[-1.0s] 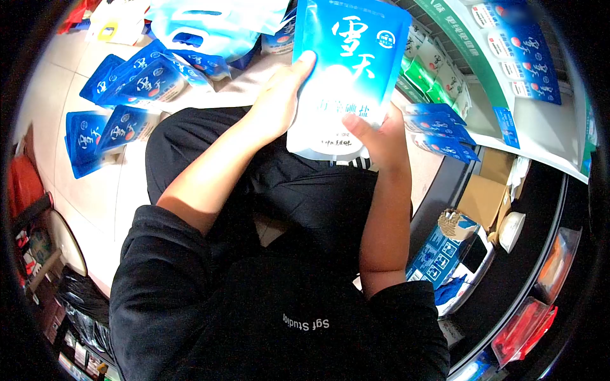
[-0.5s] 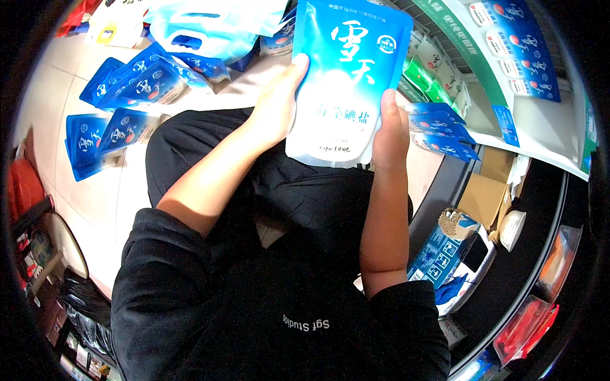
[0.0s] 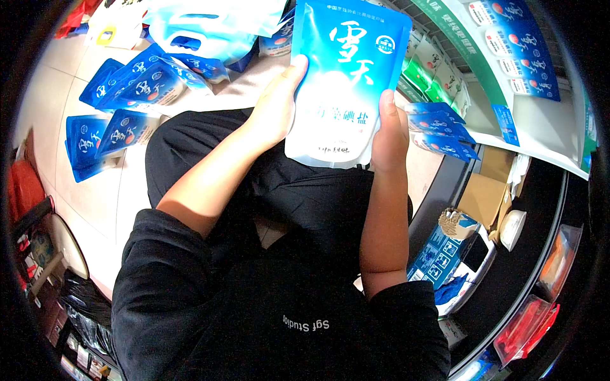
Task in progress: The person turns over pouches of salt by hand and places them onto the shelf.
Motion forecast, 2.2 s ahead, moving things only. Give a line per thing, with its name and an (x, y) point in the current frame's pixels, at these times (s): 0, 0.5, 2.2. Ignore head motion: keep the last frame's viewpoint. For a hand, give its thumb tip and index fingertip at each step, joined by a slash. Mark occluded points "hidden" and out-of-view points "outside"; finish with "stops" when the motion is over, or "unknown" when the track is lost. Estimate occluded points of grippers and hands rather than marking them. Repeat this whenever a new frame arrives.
left hand: (298, 53)/(332, 66) (298, 54)/(331, 68) (314, 62)/(336, 75)

